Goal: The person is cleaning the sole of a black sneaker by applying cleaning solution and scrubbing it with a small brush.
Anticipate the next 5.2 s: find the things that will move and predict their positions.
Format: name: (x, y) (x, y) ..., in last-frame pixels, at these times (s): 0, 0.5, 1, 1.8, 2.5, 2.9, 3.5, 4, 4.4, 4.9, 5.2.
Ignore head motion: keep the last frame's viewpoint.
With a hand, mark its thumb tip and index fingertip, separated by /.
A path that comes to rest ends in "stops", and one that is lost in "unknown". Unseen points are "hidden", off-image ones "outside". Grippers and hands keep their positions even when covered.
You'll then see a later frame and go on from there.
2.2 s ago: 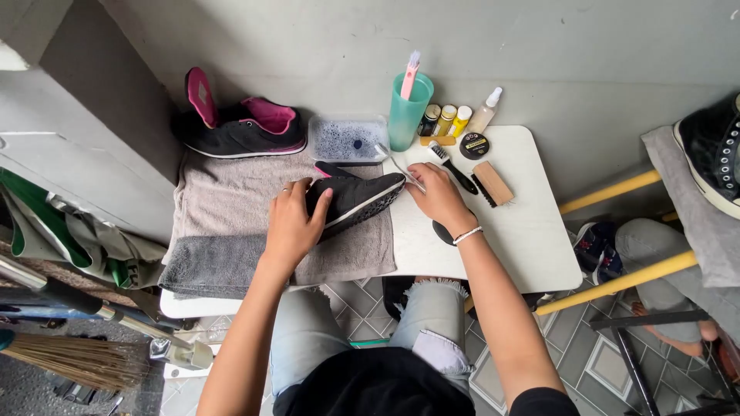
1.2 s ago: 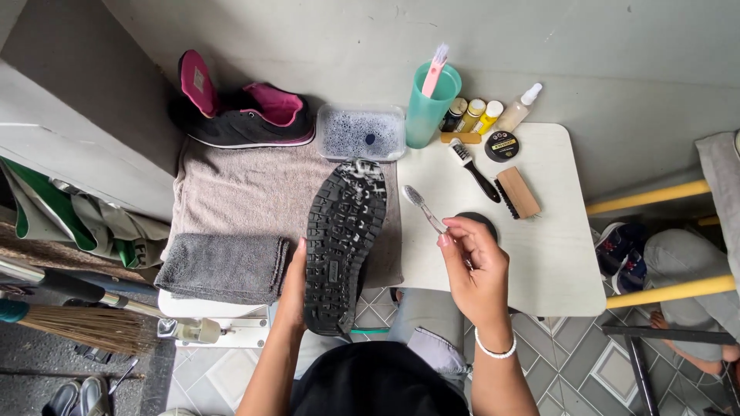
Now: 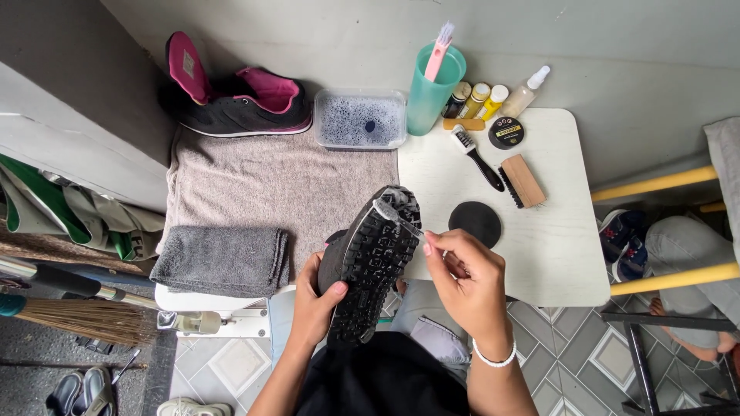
black sneaker with pink lining: (370, 266) (370, 269) (361, 277) (359, 281) (360, 281) (369, 281) (388, 206) (378, 188) (377, 188) (365, 187) (363, 188)
clear-handled toothbrush: (415, 232) (428, 230) (426, 232) (434, 237) (423, 240) (422, 246) (459, 184) (449, 157) (438, 167) (403, 203) (395, 203)
left hand: (343, 284)/(340, 264) (344, 287)/(340, 267) (330, 293)/(342, 277) (324, 298)/(345, 275) (331, 297)/(347, 275) (340, 299)/(347, 279) (407, 265)/(337, 205) (395, 241)/(339, 177) (396, 231)/(356, 177) (390, 221)/(353, 176) (387, 219)/(355, 182)
right hand: (429, 247)/(428, 249) (440, 245)/(438, 248) (440, 246)/(440, 251) (448, 251)/(449, 252) (435, 254)/(439, 262) (433, 261)/(439, 270) (450, 209)/(454, 206) (445, 183)/(446, 179) (443, 193)/(441, 182) (417, 220)/(411, 210) (411, 214)/(405, 219)

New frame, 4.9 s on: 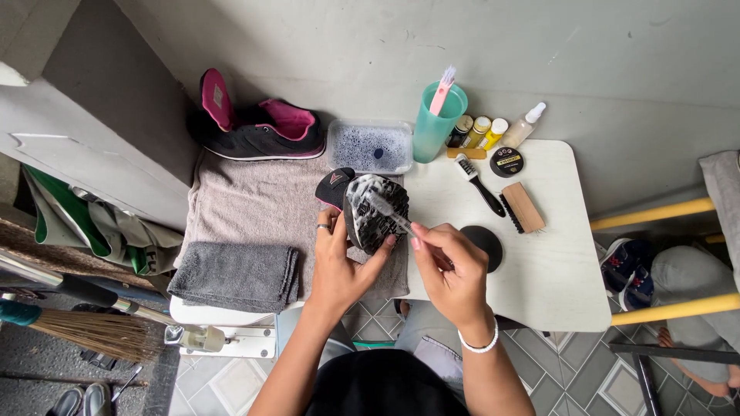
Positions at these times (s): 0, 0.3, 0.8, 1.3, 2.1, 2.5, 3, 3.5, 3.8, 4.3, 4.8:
clear-handled toothbrush: (404, 224) (397, 224) (399, 220) (400, 227) (388, 236) (390, 237) (395, 228) (400, 215) (400, 217) (394, 223) (394, 236)
left hand: (392, 241)/(359, 199) (389, 239)/(361, 204) (385, 241)/(361, 212) (387, 242)/(362, 214) stops
right hand: (416, 240)/(411, 231) (411, 235)/(405, 239) (415, 230)/(409, 236) (412, 240)/(406, 238) (403, 250)/(397, 248) (402, 251)/(398, 249) (407, 243)/(402, 239) (421, 222)/(411, 228) (417, 225)/(410, 231) (413, 231)/(406, 237) (407, 245)/(402, 245)

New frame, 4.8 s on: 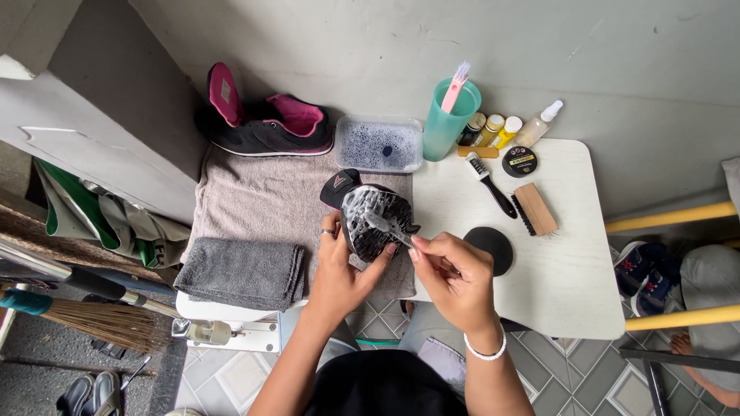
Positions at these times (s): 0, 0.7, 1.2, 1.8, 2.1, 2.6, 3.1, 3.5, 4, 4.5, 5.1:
clear-handled toothbrush: (401, 236) (417, 224) (389, 239) (399, 234) (388, 243) (409, 228) (398, 236) (408, 226) (395, 227) (408, 204) (400, 218)
right hand: (415, 245)/(410, 246) (427, 236)/(422, 238) (400, 251)/(397, 249) (411, 245)/(406, 249) (401, 258)/(399, 255) (420, 245)/(418, 243) (415, 247)/(410, 247) (427, 238)/(420, 240) (415, 236)/(415, 248) (435, 213)/(430, 222) (431, 222)/(428, 234)

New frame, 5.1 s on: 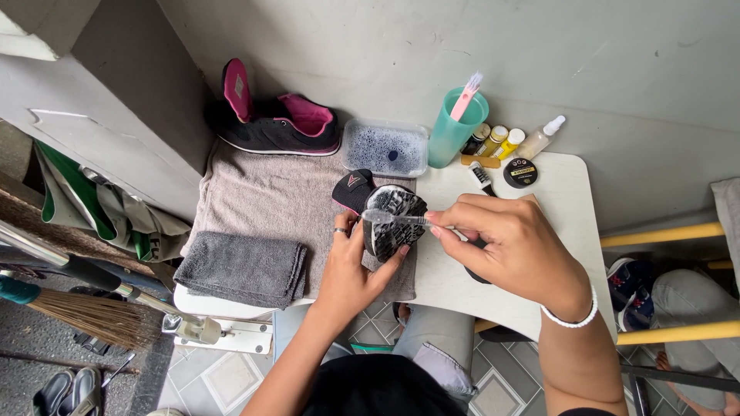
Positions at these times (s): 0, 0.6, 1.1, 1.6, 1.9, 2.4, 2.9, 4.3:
black sneaker with pink lining: (386, 217) (386, 216) (383, 218) (382, 218) (380, 220) (380, 254) (382, 280) (389, 206)
clear-handled toothbrush: (414, 220) (425, 215) (422, 226) (417, 228) (412, 236) (418, 272) (415, 287) (418, 226)
left hand: (405, 251)/(385, 216) (403, 250)/(382, 212) (403, 252)/(381, 217) (401, 253)/(381, 223) (399, 253)/(381, 229) (399, 290)/(378, 253) (397, 316)/(376, 267) (406, 246)/(386, 208)
right hand: (444, 224)/(441, 236) (445, 226)/(441, 234) (435, 242)/(430, 239) (424, 248)/(423, 246) (420, 254)/(420, 253) (429, 293)/(428, 284) (424, 302)/(423, 291) (429, 249)/(427, 241)

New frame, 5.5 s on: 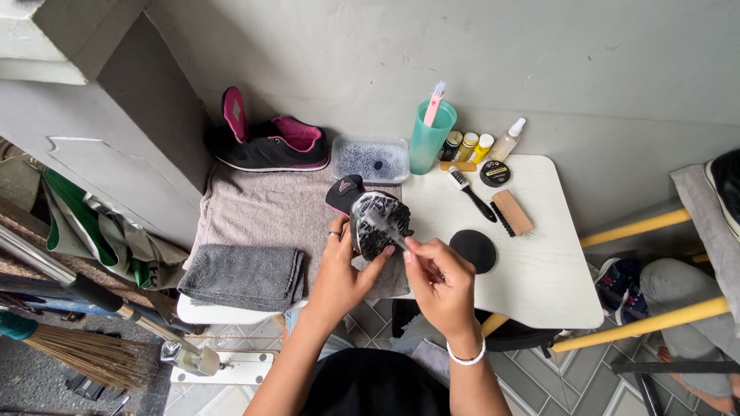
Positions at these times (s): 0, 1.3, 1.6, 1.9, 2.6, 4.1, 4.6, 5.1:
clear-handled toothbrush: (397, 237) (401, 255) (411, 244) (398, 251) (394, 253) (398, 253) (400, 248) (404, 241)
left hand: (387, 251)/(370, 216) (387, 260)/(371, 225) (389, 260)/(374, 230) (388, 261)/(372, 224) stops
right hand: (409, 251)/(402, 247) (411, 275)/(408, 270) (421, 267)/(420, 263) (409, 270)/(405, 268) (407, 272)/(404, 268) (414, 266)/(408, 268) (418, 263)/(411, 268) (422, 256)/(414, 255)

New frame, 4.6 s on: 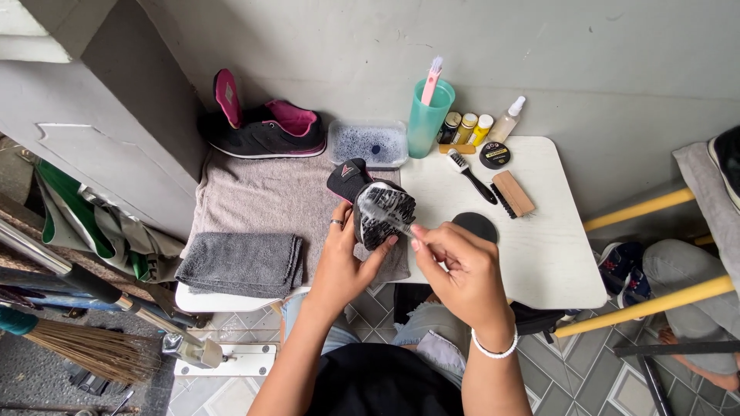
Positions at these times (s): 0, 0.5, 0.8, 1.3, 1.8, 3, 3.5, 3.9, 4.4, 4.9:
black sneaker with pink lining: (377, 208) (375, 206) (372, 204) (371, 206) (372, 207) (373, 227) (374, 224) (376, 224) (368, 224) (368, 225)
clear-handled toothbrush: (400, 225) (403, 218) (398, 226) (395, 223) (401, 222) (431, 257) (417, 247) (430, 236) (423, 170) (429, 181)
left hand: (391, 240)/(373, 201) (392, 238)/(373, 202) (387, 237)/(367, 201) (387, 239)/(367, 202) (387, 241)/(368, 203) (391, 262)/(373, 218) (392, 259)/(371, 215) (393, 260)/(374, 216) (384, 256)/(367, 229) (385, 257)/(366, 232)
right hand: (418, 240)/(411, 245) (422, 233)/(414, 233) (412, 238)/(406, 238) (407, 236)/(402, 234) (413, 235)/(407, 233) (447, 282)/(444, 271) (435, 272)/(430, 265) (447, 256)/(444, 245) (434, 181)/(428, 170) (440, 192)/(434, 184)

